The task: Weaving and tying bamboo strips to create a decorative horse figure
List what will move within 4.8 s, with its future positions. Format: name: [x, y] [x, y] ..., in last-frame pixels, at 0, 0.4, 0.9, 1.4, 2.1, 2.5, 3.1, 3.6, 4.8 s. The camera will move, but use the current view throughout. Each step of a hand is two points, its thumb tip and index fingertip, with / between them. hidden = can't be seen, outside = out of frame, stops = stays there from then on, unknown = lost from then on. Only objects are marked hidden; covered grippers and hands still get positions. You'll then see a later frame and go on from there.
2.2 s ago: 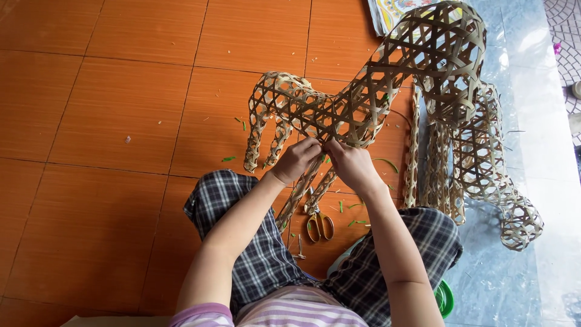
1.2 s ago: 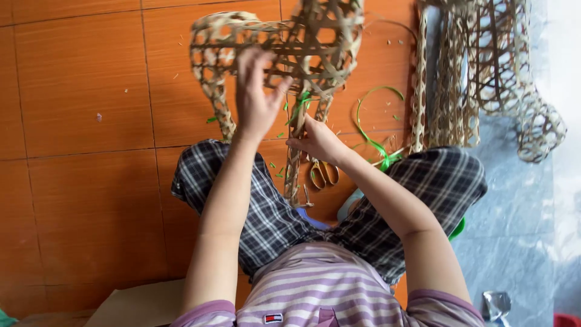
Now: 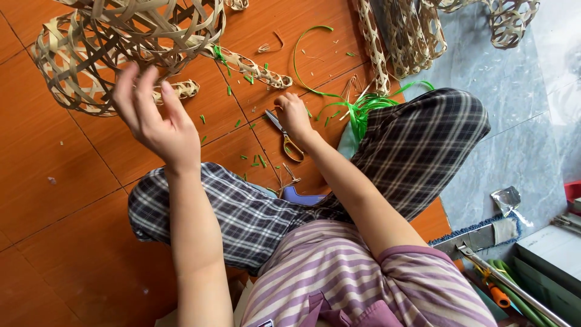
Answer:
yellow-handled scissors: [286, 138] [286, 138] [286, 138] [286, 138] [293, 138] [300, 148] [292, 140] [291, 138] [293, 134]
coil of green plastic ribbon: [370, 111] [372, 116] [340, 123] [369, 100] [336, 104] [344, 108] [363, 102] [372, 95] [356, 105]
left hand: [160, 82]/[155, 68] [219, 105]/[224, 103] [245, 121]/[248, 123] [137, 110]/[140, 113] [125, 116]/[129, 117] [113, 125]/[126, 124] [277, 108]/[282, 103] [280, 104]/[280, 106] [282, 109]/[283, 110]
right hand: [281, 106]/[280, 103] [332, 113]/[331, 113] [291, 132]/[290, 110] [355, 78]/[349, 60] [289, 148]/[295, 135] [305, 133]/[292, 150] [282, 138]/[285, 138] [282, 138]/[281, 136] [285, 135]/[285, 140]

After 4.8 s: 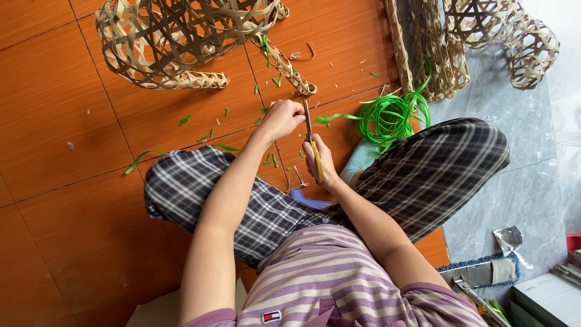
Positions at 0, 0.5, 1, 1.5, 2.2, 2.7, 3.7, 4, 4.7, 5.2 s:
cut green ribbon strip: [227, 148] [208, 151] [224, 153] [215, 161] [273, 135] [230, 141] [244, 133] [237, 136] [227, 141] [224, 143]
left hand: [304, 118]/[306, 119] [303, 121]/[310, 112] [301, 125]/[307, 108] [284, 112]/[284, 99] [287, 107]/[285, 102] [281, 102]/[282, 91] [291, 96]/[291, 103] [291, 96]/[290, 100] [292, 105]/[284, 83] [287, 108]/[289, 86]
right hand: [304, 141]/[303, 147] [297, 158]/[301, 154] [296, 106]/[294, 105] [322, 90]/[317, 82] [297, 101]/[298, 104] [289, 100]/[291, 102] [294, 103]/[295, 102] [294, 96]/[294, 95] [283, 107]/[285, 108] [276, 110]/[279, 109]

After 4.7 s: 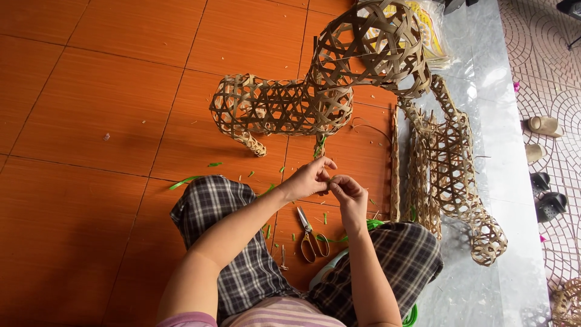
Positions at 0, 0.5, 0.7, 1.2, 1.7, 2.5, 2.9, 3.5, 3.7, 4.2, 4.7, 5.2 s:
large woven bamboo horse: [325, 91] [325, 91] [325, 91] [325, 91] [325, 91] [325, 91] [325, 91] [325, 91] [325, 91] [325, 91] [318, 104] [326, 100]
cut green ribbon strip: [274, 188] [271, 188] [275, 187] [318, 180] [323, 176] [293, 171] [229, 159] [320, 191] [318, 201] [331, 158] [321, 147] [328, 150]
cut green ribbon strip: hidden hidden hidden [343, 180] [420, 198] [506, 271] [566, 286] [451, 236] stops
left hand: [333, 185]/[333, 169] [327, 186]/[335, 173] [327, 187]/[336, 174] [318, 178]/[321, 174] [301, 173]/[304, 171] [258, 150]/[268, 150] [235, 141]/[237, 138] [308, 193]/[312, 186] [316, 189]/[317, 190] [308, 140]/[308, 130] [320, 129]/[310, 118] [320, 126]/[322, 123]
right hand: [329, 183]/[331, 184] [326, 182]/[328, 182] [327, 181]/[330, 182] [362, 182]/[366, 182] [468, 208]/[469, 208] outside outside [324, 191]/[325, 190] [311, 186]/[312, 178] [324, 159]/[329, 155] [310, 160]/[317, 162] [327, 157]/[326, 159]

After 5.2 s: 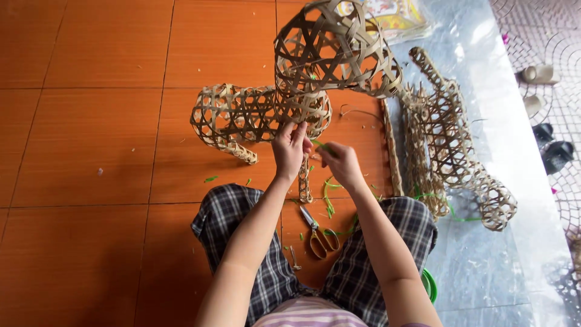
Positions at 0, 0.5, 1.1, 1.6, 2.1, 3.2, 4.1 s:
large woven bamboo horse: [304, 98] [307, 102] [307, 101] [312, 100] [311, 101] [320, 108] [325, 108]
cut green ribbon strip: [318, 145] [314, 130] [314, 124] [317, 125] [316, 132] [349, 127] [320, 141]
left hand: [304, 124]/[306, 120] [306, 128]/[313, 136] [311, 120]/[301, 118] [315, 124]/[306, 116] [314, 125]/[312, 122] [319, 126]/[321, 125] [312, 131]/[317, 124]
right hand: [318, 153]/[318, 154] [309, 133]/[303, 137] [310, 131]/[304, 132] [313, 129]/[310, 139] [320, 135]/[317, 137] [340, 134]/[339, 117] [329, 134]/[328, 134]

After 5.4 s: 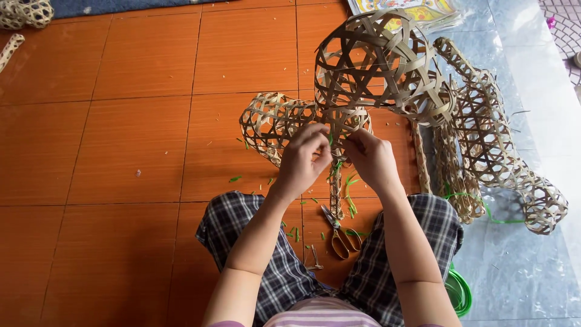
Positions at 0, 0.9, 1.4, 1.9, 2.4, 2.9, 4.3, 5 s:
cut green ribbon strip: [330, 141] [317, 172] [340, 175] [334, 184] [320, 181] [328, 179] [405, 163] [406, 209]
left hand: [326, 146]/[328, 149] [345, 152]/[345, 148] [349, 141]/[351, 148] [339, 147]/[342, 149] [349, 157]/[346, 163] [349, 153]/[353, 150] [350, 151]/[355, 149] [340, 151]/[356, 135]
right hand: [347, 144]/[346, 145] [352, 146]/[348, 143] [351, 144]/[344, 133] [354, 144]/[355, 148] [361, 142]/[364, 146] [355, 155]/[359, 155] [352, 153]/[352, 151] [351, 157]/[347, 157]

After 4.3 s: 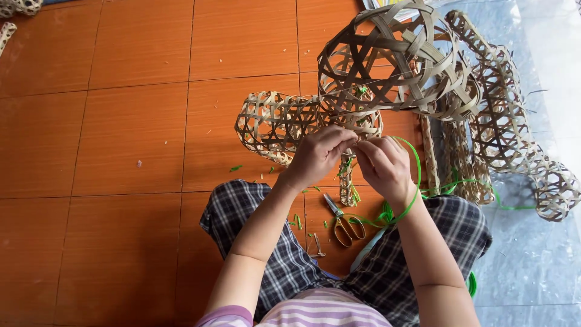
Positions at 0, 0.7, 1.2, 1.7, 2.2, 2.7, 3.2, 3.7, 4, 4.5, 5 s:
large woven bamboo horse: [350, 102] [349, 103] [350, 102] [353, 102] [355, 106] [334, 84] [336, 84] [340, 89] stops
yellow-handled scissors: [343, 220] [343, 220] [343, 220] [343, 220] [334, 221] [340, 219] [342, 219] [370, 182] [355, 151] [344, 152] [349, 118]
cut green ribbon strip: [413, 154] [413, 203] [428, 226] [417, 220] [345, 156] [325, 119] [328, 120] [324, 124] [322, 127] [295, 183] [295, 192]
left hand: [353, 142]/[359, 139] [342, 141]/[359, 125] [336, 146]/[342, 142] [341, 153]/[341, 151] [349, 146]/[348, 150] [325, 122]/[323, 127] [327, 124]/[325, 127] [322, 129]/[324, 132] [322, 130]/[324, 133] [322, 129]/[326, 133] [323, 134]/[325, 140]
right hand: [355, 144]/[355, 142] [354, 148]/[350, 148] [347, 141]/[342, 140] [361, 140]/[368, 146] [334, 204]/[341, 200] [344, 213]/[344, 207] [345, 228]/[347, 217] [360, 197]/[358, 192] [350, 156]/[337, 144] [343, 155]/[338, 162] [379, 133]/[327, 112]

